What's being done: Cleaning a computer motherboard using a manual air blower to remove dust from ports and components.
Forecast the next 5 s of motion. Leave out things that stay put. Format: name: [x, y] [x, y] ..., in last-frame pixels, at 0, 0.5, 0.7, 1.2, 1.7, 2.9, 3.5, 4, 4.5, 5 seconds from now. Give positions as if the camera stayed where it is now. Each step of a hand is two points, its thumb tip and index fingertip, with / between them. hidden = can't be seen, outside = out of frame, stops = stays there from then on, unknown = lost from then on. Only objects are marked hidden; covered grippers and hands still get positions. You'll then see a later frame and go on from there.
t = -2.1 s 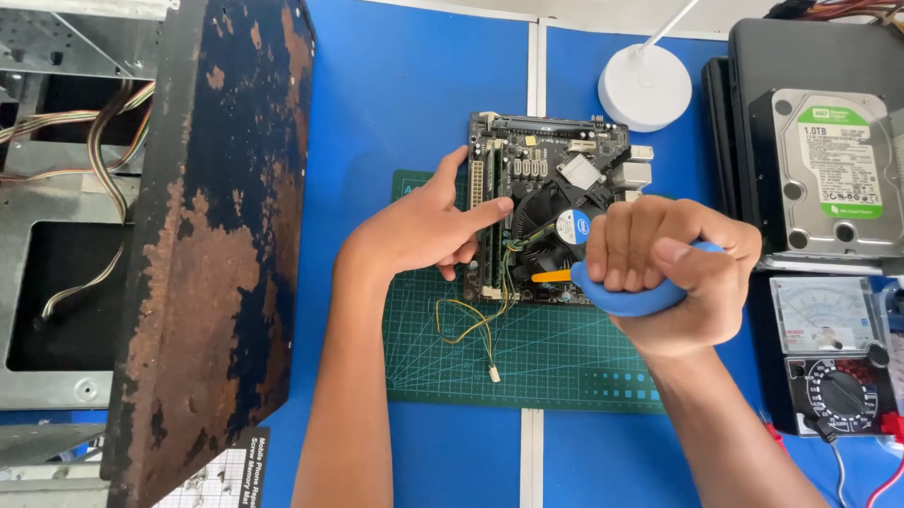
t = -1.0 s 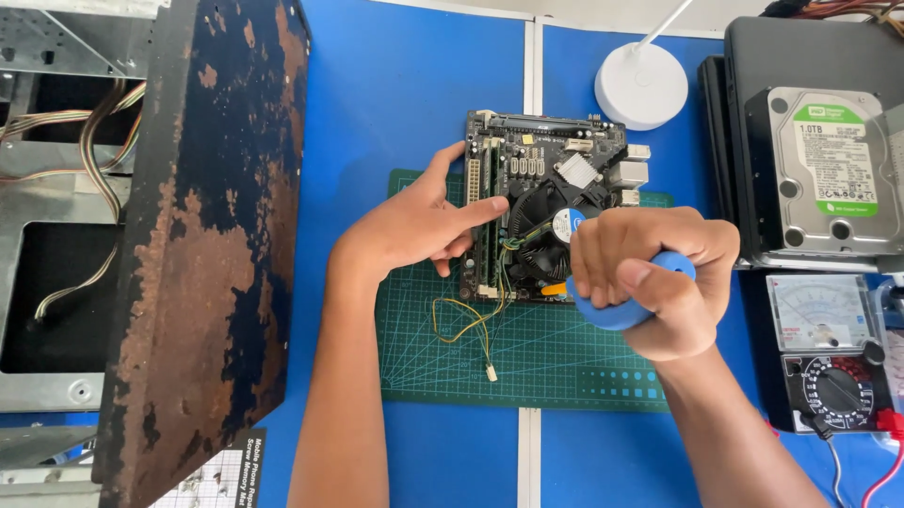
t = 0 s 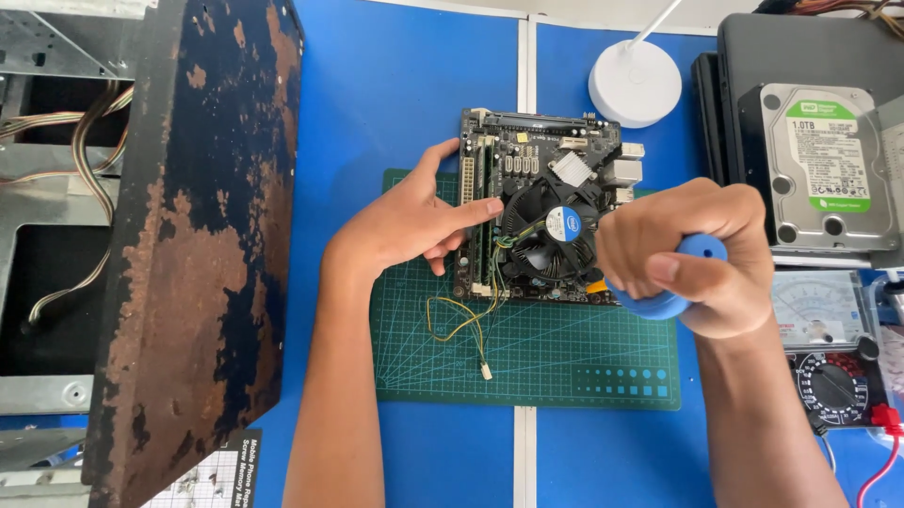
blue rubber air blower with orange nozzle: [655, 288] [659, 279] [686, 247] [570, 180] [557, 193] [569, 161] [568, 124] [589, 147] [593, 145] [594, 127]
left hand: [499, 207]/[460, 140] [498, 209]/[458, 138] [497, 213]/[458, 138] [498, 210]/[456, 137] [498, 208]/[458, 136] [491, 192]/[462, 141] [489, 191]/[466, 178] [493, 192]/[468, 178] [492, 202]/[459, 186] [491, 216]/[457, 200]
right hand: [647, 269]/[663, 293] [660, 252]/[659, 285] [737, 247]/[698, 252] [558, 140]/[550, 152] [522, 141]/[547, 196] [575, 92]/[562, 142] [556, 90]/[572, 85] [576, 86]/[619, 130] [587, 94]/[615, 128] [570, 79]/[602, 99]

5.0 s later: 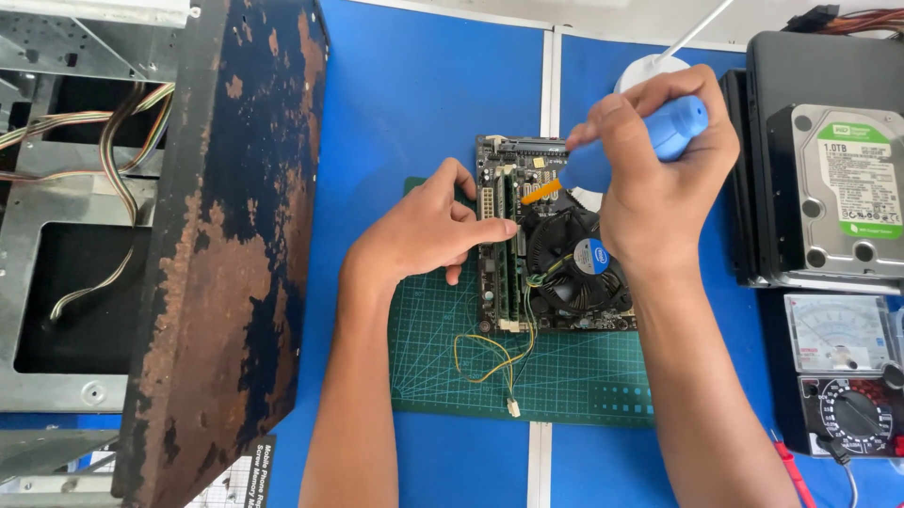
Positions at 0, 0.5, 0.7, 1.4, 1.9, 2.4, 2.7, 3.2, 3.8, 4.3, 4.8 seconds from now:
blue rubber air blower with orange nozzle: [629, 147] [636, 136] [640, 149] [628, 112] [642, 115] [638, 142] [638, 140] [638, 141] [641, 147] [654, 135] [638, 117]
right hand: [606, 98]/[637, 119] [596, 88]/[652, 96] [625, 87]/[663, 133] [625, 86]/[649, 42] [637, 81]/[661, 76] [639, 87]/[657, 123] [643, 89]/[666, 115] [650, 92]/[655, 118] [661, 95]/[670, 129] [693, 67]/[693, 108] [644, 76]/[645, 78]

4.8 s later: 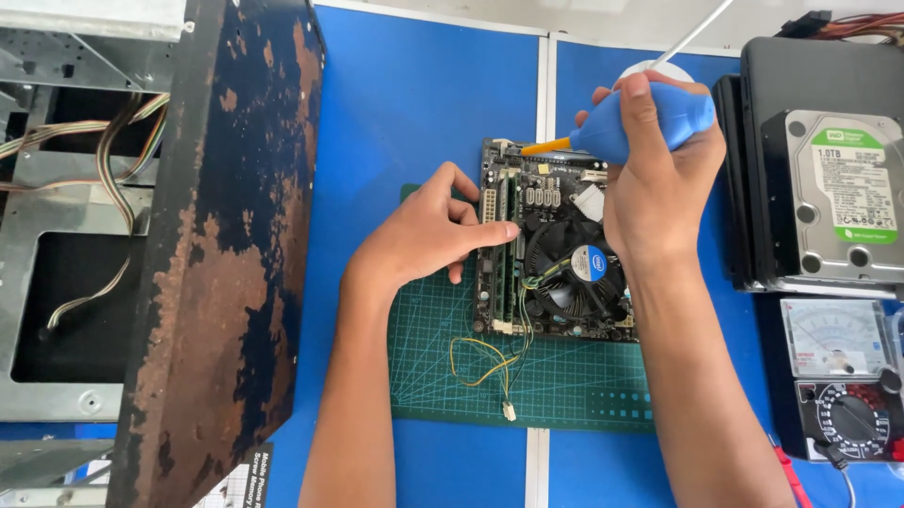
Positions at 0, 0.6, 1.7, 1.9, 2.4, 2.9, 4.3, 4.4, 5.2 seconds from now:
blue rubber air blower with orange nozzle: [633, 124] [630, 120] [596, 116] [598, 114] [613, 131] [615, 128] [609, 126] [609, 128] [593, 123]
right hand: [637, 84]/[639, 85] [634, 83]/[626, 102] [583, 99]/[598, 66] [568, 102]/[607, 61] [571, 114]/[611, 103] [584, 102]/[613, 88] [581, 97]/[596, 83] [582, 95]/[580, 104] [549, 119]/[573, 79]

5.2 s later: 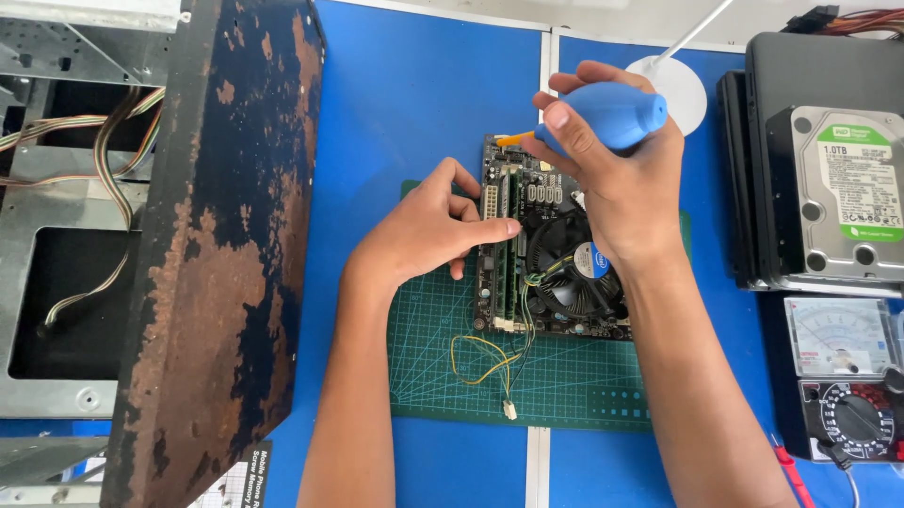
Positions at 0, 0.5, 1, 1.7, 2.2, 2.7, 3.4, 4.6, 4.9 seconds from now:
blue rubber air blower with orange nozzle: [596, 119] [592, 120] [601, 114] [610, 114] [627, 113] [656, 108] [669, 119] [675, 106] [690, 102]
right hand: [552, 113]/[577, 73] [549, 116]/[574, 69] [557, 109]/[585, 71] [586, 97]/[573, 100] [596, 93]/[590, 92] [620, 86]/[616, 89] [624, 110]/[632, 108] [633, 87]/[633, 93] [657, 74]/[650, 93]

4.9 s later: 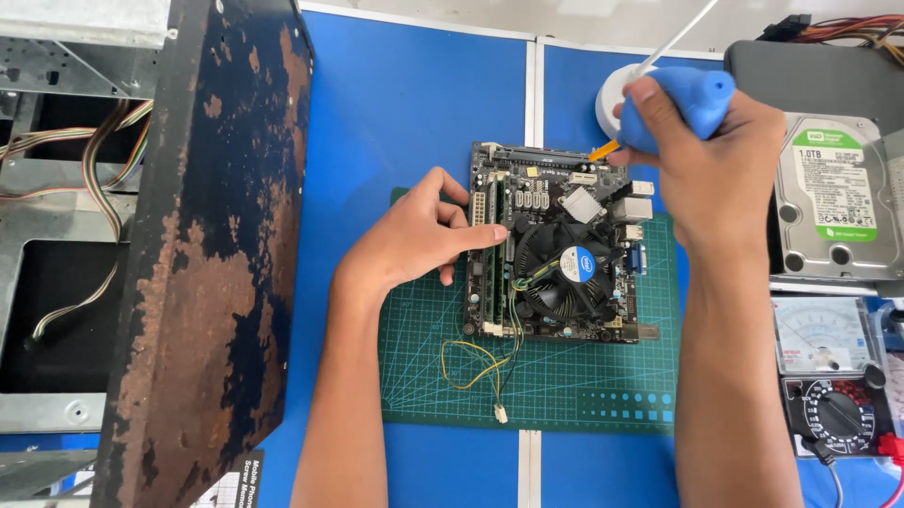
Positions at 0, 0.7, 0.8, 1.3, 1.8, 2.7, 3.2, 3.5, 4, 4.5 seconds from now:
blue rubber air blower with orange nozzle: [670, 110] [698, 107] [697, 111] [682, 111] [652, 114] [590, 125] [565, 144] [583, 136] [589, 134] [598, 126]
right hand: [637, 83]/[631, 101] [662, 81]/[682, 83] [672, 83]/[669, 99] [663, 81]/[648, 92] [630, 82]/[611, 104] [555, 117]/[558, 89] [532, 129]/[526, 129] [554, 112]/[551, 114] [567, 104]/[558, 133] [573, 103]/[567, 118]

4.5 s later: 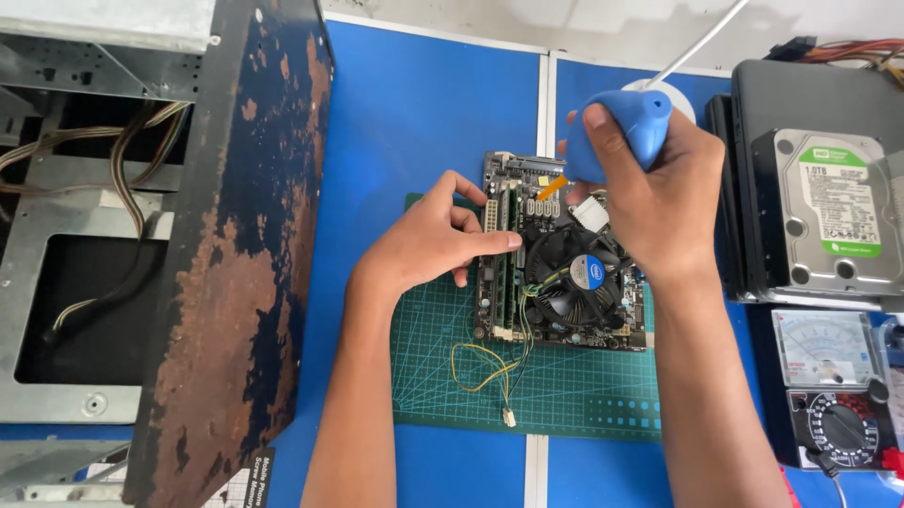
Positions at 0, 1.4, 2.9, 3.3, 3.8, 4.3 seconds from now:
blue rubber air blower with orange nozzle: [613, 137] [631, 172] [678, 115] [683, 128] [715, 135] [717, 132]
black motherboard with CPU fan: [561, 250] [571, 305] [572, 251] stops
left hand: [517, 239]/[487, 213] [514, 291]/[481, 261] [521, 239]/[488, 207] stops
right hand: [590, 114]/[583, 129] [604, 147]/[607, 143] [637, 96]/[658, 81] [640, 98]/[638, 109] [662, 84]/[683, 127] [676, 87]/[688, 120]

